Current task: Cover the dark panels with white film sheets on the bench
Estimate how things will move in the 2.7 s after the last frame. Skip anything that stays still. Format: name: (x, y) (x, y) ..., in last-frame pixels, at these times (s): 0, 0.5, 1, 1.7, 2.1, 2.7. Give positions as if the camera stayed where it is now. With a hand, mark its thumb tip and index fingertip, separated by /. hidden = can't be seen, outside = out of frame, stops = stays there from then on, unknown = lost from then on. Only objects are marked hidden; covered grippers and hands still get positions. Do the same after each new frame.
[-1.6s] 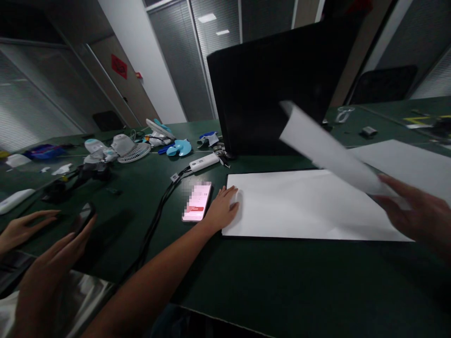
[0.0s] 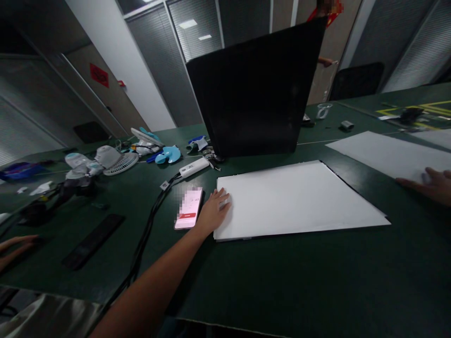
translucent white film sheet: (391, 155) (394, 153) (285, 195) (288, 200) stops
left hand: (229, 204)/(230, 195) (230, 204)/(230, 194) (227, 201)/(230, 193) (225, 202)/(218, 186) (225, 203)/(218, 186) (229, 206)/(225, 192)

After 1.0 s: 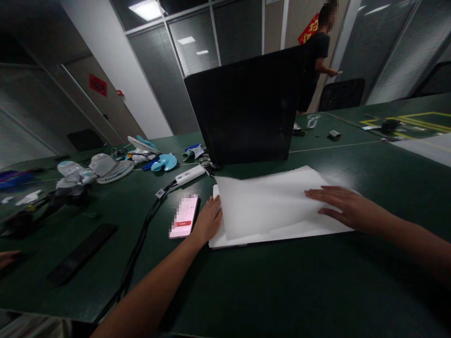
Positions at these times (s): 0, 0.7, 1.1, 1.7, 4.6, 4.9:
dark flat display panel: hidden hidden hidden hidden (331, 197) (357, 207)
left hand: (223, 208)/(226, 200) (221, 210)/(214, 194) (221, 210)/(214, 193) (224, 214)/(221, 199) (325, 204)/(336, 202) (323, 208)/(333, 204)
right hand: (324, 213)/(309, 197) (318, 236)/(296, 213) (327, 196)/(330, 183) (339, 186)/(332, 180) unknown

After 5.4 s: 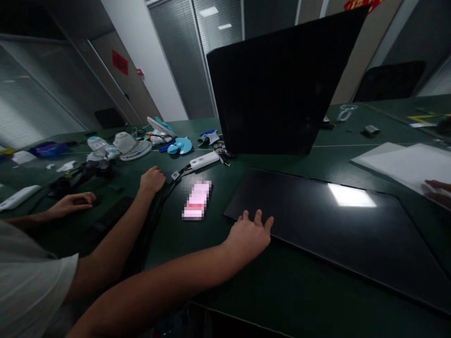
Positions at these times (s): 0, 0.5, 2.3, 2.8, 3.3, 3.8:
dark flat display panel: (324, 218) (305, 198) (302, 198) (302, 198) hidden hidden
matte white film sheet: hidden hidden (426, 177) (405, 178) (326, 195) (312, 198)
translucent white film sheet: hidden (378, 187) (302, 197) (302, 197) (302, 197) hidden
left hand: (262, 232)/(276, 220) (258, 224)/(267, 215) (260, 230)/(251, 200) (260, 230)/(251, 199) (262, 228)/(250, 195) (253, 207)/(239, 185)

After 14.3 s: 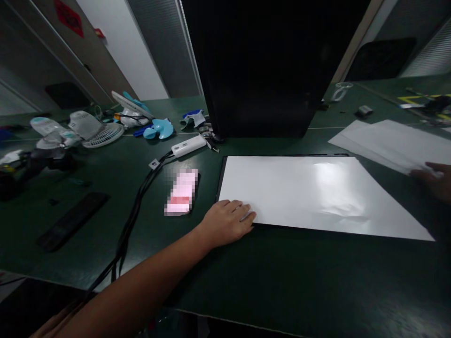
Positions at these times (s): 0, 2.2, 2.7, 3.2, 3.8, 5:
translucent white film sheet: (359, 146) hidden hidden (301, 187) (302, 193) hidden
left hand: (254, 225)/(253, 214) (252, 221)/(256, 216) (255, 222)/(262, 216) (261, 226)/(261, 228) (253, 224)/(252, 217) (253, 226)/(262, 222)

